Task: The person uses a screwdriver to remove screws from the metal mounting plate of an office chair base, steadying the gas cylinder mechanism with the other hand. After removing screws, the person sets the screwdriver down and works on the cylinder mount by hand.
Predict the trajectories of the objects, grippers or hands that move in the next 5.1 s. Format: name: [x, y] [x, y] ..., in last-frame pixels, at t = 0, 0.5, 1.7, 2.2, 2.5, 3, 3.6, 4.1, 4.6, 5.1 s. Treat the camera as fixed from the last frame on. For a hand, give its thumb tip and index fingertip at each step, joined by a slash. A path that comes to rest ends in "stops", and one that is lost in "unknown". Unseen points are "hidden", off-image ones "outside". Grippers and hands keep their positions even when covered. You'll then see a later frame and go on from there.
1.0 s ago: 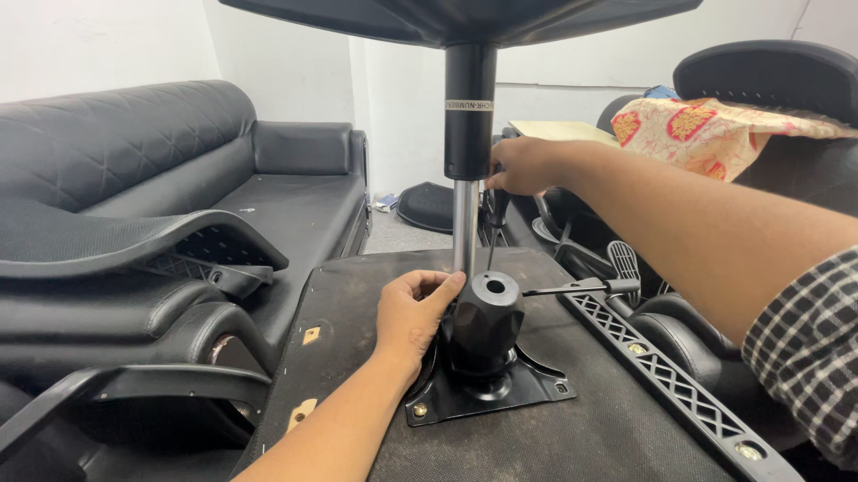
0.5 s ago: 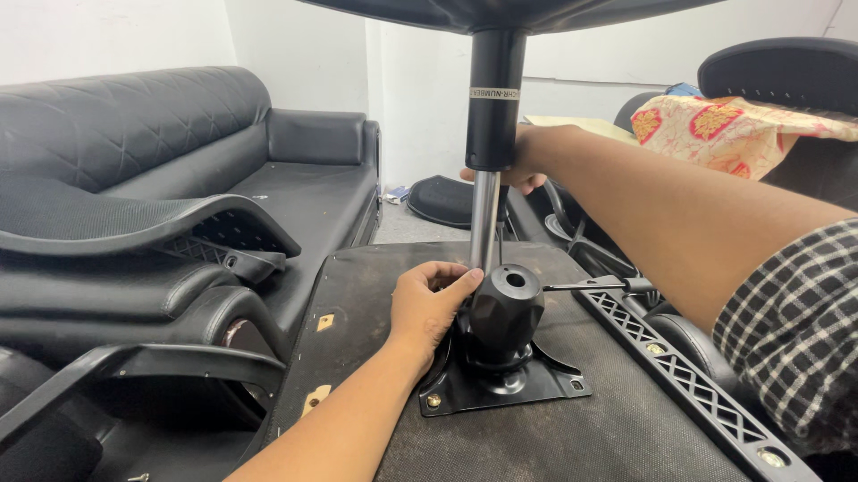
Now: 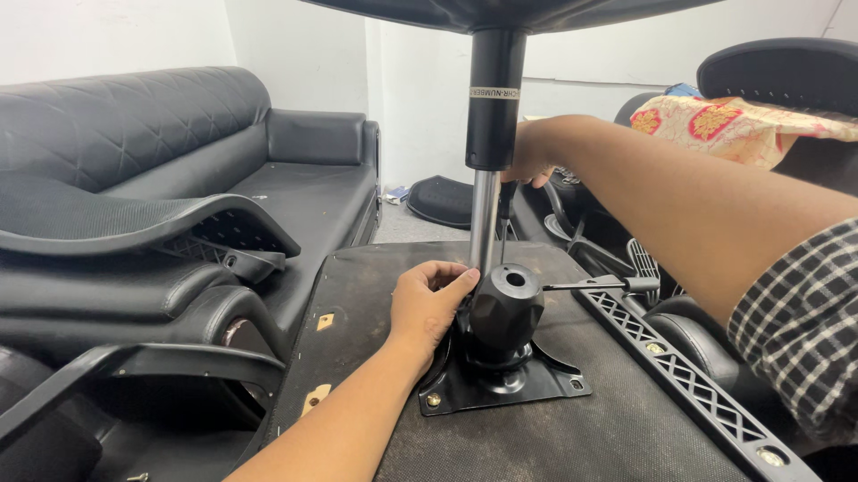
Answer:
black-handled screwdriver: [505, 209] [514, 211] [516, 200] [513, 197] [512, 199] [520, 196] stops
right hand: [495, 176]/[500, 180] [527, 161]/[520, 169] [508, 180]/[529, 136] [502, 188]/[524, 170] [500, 198]/[517, 201] [520, 194]/[519, 186] [509, 200]/[518, 193] [509, 196]/[525, 181] [517, 199]/[523, 179] [502, 200]/[509, 193]

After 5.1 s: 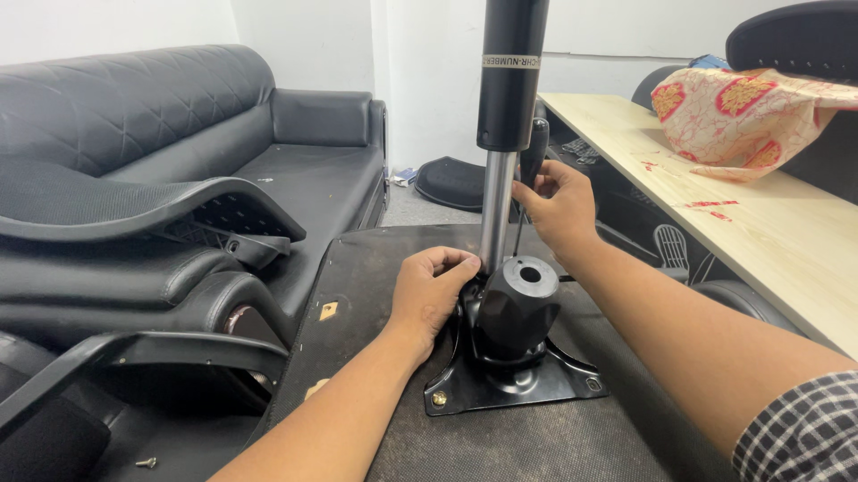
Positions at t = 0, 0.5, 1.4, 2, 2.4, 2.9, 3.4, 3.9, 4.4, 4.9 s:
left hand: [474, 262]/[479, 266] [494, 261]/[485, 243] [487, 255]/[482, 250] [477, 253]/[481, 257] [475, 257]/[479, 258] [475, 255]/[479, 259] [478, 250]/[478, 260] [473, 251]/[476, 263] [474, 258]/[477, 261] [472, 258]/[474, 262]
right hand: [509, 187]/[516, 179] [519, 180]/[526, 168] [516, 182]/[529, 169] [539, 179]/[553, 113] [508, 129]/[519, 121] [536, 155]/[523, 154] [530, 153]/[538, 154] [529, 149]/[559, 159] [517, 156]/[553, 160] [538, 146]/[514, 151]

